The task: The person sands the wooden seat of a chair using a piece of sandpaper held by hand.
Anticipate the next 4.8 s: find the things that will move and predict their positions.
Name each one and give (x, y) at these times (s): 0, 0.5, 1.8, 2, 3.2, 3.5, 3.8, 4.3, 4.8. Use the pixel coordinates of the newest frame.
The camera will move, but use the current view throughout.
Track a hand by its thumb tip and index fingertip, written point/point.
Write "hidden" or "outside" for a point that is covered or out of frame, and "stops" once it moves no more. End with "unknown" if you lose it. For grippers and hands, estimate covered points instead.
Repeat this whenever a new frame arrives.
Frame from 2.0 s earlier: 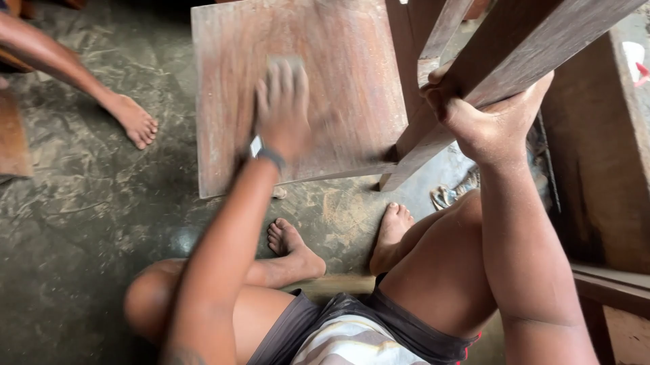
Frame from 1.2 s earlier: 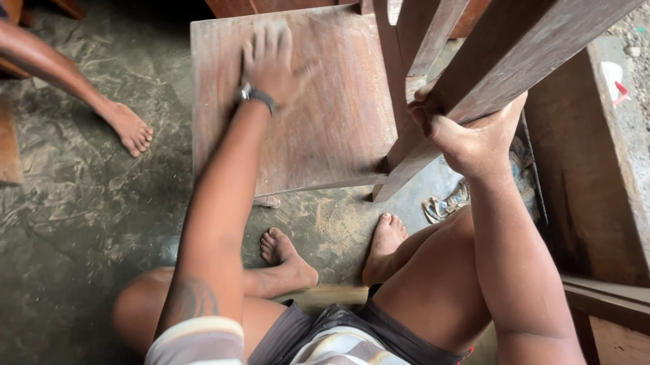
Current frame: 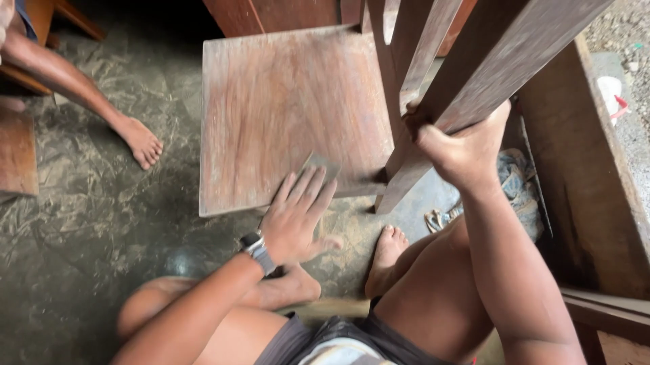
folded piece of sandpaper: (320, 170) (304, 29) (295, 112) (283, 157) (294, 56) (305, 55) (281, 163) (219, 37) (289, 132)
left hand: (344, 245)/(334, 181) (347, 46)/(318, 21) (340, 152)/(313, 103) (328, 202)/(302, 146) (340, 73)/(311, 42) (349, 75)/(321, 41) (315, 204)/(299, 154) (271, 39)/(241, 23) (324, 165)/(308, 123)
right hand: (415, 108)/(415, 108) (417, 128)/(427, 133) (426, 108)/(435, 115) (416, 96)/(428, 101) (417, 96)/(421, 96) (419, 99)/(430, 105) (413, 93)/(426, 104) (418, 100)/(423, 97) (417, 84)/(429, 92)

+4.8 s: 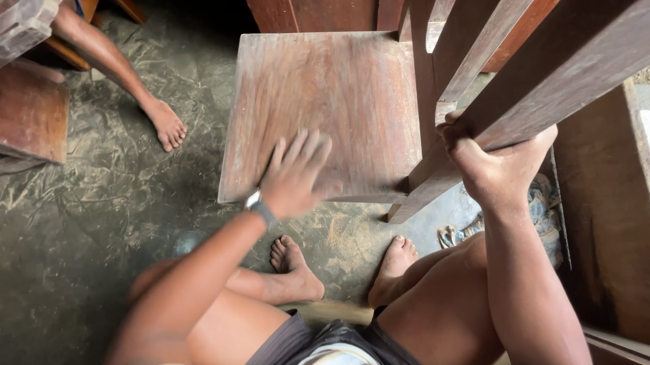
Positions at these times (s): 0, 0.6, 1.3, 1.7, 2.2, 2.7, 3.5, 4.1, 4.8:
folded piece of sandpaper: (311, 146) (336, 121) (379, 39) (364, 183) (371, 44) (361, 160) (372, 157) (396, 139) (409, 125)
left hand: (342, 184)/(330, 138) (373, 161)/(352, 107) (419, 66)/(396, 34) (380, 213)/(377, 175) (371, 62)/(383, 36) (365, 198)/(369, 160) (379, 190)/(385, 159) (404, 174)/(404, 150) (419, 150)/(425, 134)
right hand: (450, 123)/(461, 132) (450, 136)/(456, 141) (458, 125)/(478, 137) (450, 136)/(467, 139) (445, 128)/(459, 123) (472, 120)/(475, 123) (448, 128)/(462, 126) (446, 125)/(461, 125) (443, 121)/(458, 123)

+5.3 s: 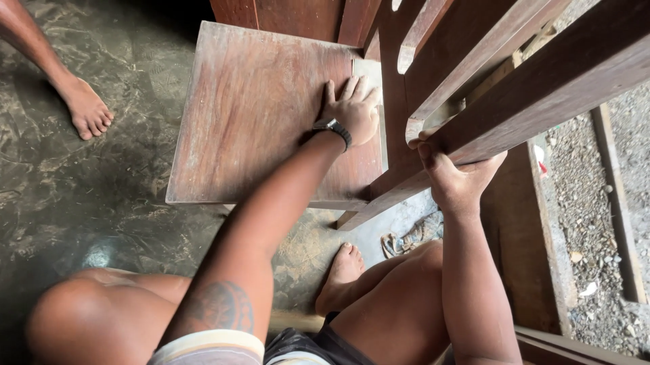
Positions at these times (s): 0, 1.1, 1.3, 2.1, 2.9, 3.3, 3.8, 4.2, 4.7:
folded piece of sandpaper: (367, 78) (348, 154) (360, 105) (352, 111) (350, 115) (362, 71) (351, 154) (356, 68) (349, 120)
left hand: (375, 108)/(380, 89) (346, 199)/(356, 174) (357, 135)/(367, 121) (362, 143)/(359, 134) (355, 149)/(358, 139) (373, 96)/(371, 66) (354, 175)/(351, 139) (357, 86)/(371, 70) (348, 135)/(355, 128)
right hand: (412, 146)/(424, 150) (415, 132)/(430, 134) (419, 133)/(425, 133) (403, 141)/(416, 139) (397, 133)/(411, 131) (415, 127)/(421, 127) (410, 130)/(425, 137) (413, 127)/(416, 128) (410, 125)/(410, 126)

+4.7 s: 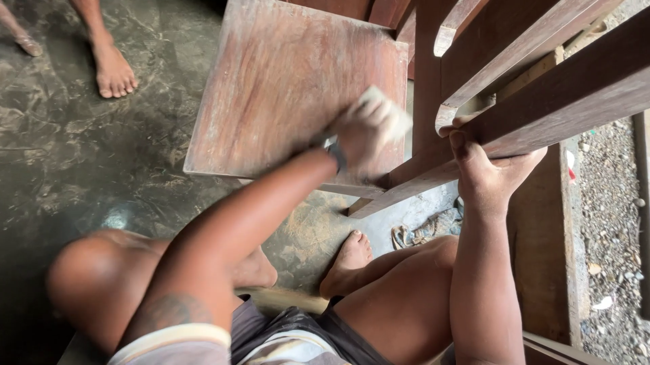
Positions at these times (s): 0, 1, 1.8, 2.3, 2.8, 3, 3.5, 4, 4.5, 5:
folded piece of sandpaper: (385, 113) (394, 76) (370, 92) (373, 119) (381, 62) (382, 65) (369, 113) (373, 94) (370, 100) (370, 91)
left hand: (383, 128)/(390, 121) (389, 72)/(389, 86) (379, 119)/(383, 95) (385, 161)/(387, 126) (398, 83)/(397, 64) (398, 93)/(399, 70) (384, 142)/(387, 118) (393, 124)/(390, 97) (380, 128)/(381, 103) (388, 130)/(389, 110)
right hand: (463, 127)/(464, 127) (451, 121)/(456, 124) (453, 119)/(475, 111) (452, 124)/(468, 112) (455, 131)/(497, 116) (454, 127)/(493, 103) (454, 117)/(486, 102) (452, 120)/(485, 106) (453, 123)/(470, 126) (454, 109)/(506, 116)

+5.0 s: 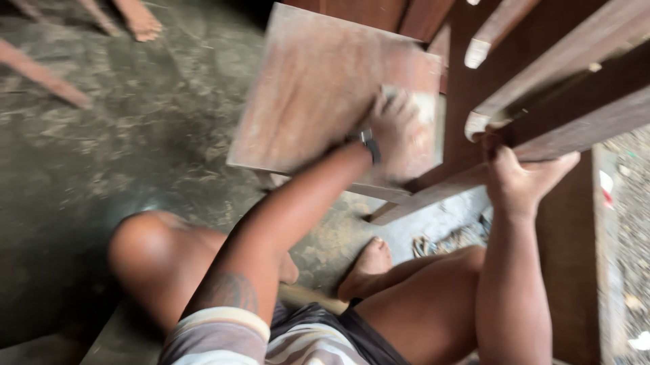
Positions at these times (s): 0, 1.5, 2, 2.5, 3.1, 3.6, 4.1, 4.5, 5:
folded piece of sandpaper: (409, 104) (418, 82) (400, 148) (403, 137) (402, 61) (366, 123) (336, 145) (330, 36) (345, 142)
left hand: (425, 142)/(426, 123) (421, 105)/(428, 84) (400, 176)/(407, 148) (408, 162)/(407, 133) (400, 86)/(403, 69) (359, 155)/(369, 130) (313, 148)/(310, 123) (301, 127)/(279, 98) (312, 104)/(292, 84)
right hand: (496, 123)/(548, 132) (483, 129)/(498, 124) (482, 126)/(500, 125) (478, 127)/(529, 105) (478, 116)/(534, 111) (451, 135)/(532, 121) (316, 195)/(336, 137) (307, 64)/(332, 26) (320, 177)/(342, 131)

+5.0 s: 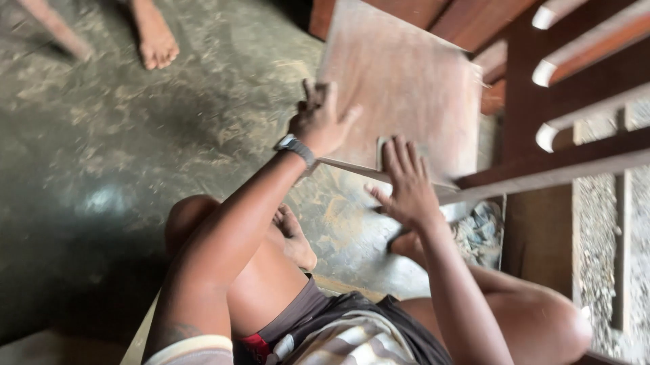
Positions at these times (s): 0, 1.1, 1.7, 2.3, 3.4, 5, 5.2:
folded piece of sandpaper: (392, 154) (426, 141) (421, 169) (416, 198) (411, 174) hidden (399, 116)
left hand: (358, 111)/(332, 86) (353, 148)/(327, 102) (359, 160)/(335, 112) (346, 129)/(325, 90) (360, 132)/(348, 97) (335, 176)/(328, 136) (348, 171)/(338, 129)
right hand: (364, 189)/(387, 142) (393, 164)/(418, 126) (406, 84)/(420, 63) (385, 234)/(406, 192) (395, 205)/(407, 164) (373, 99)/(382, 76) (377, 139)/(391, 103)

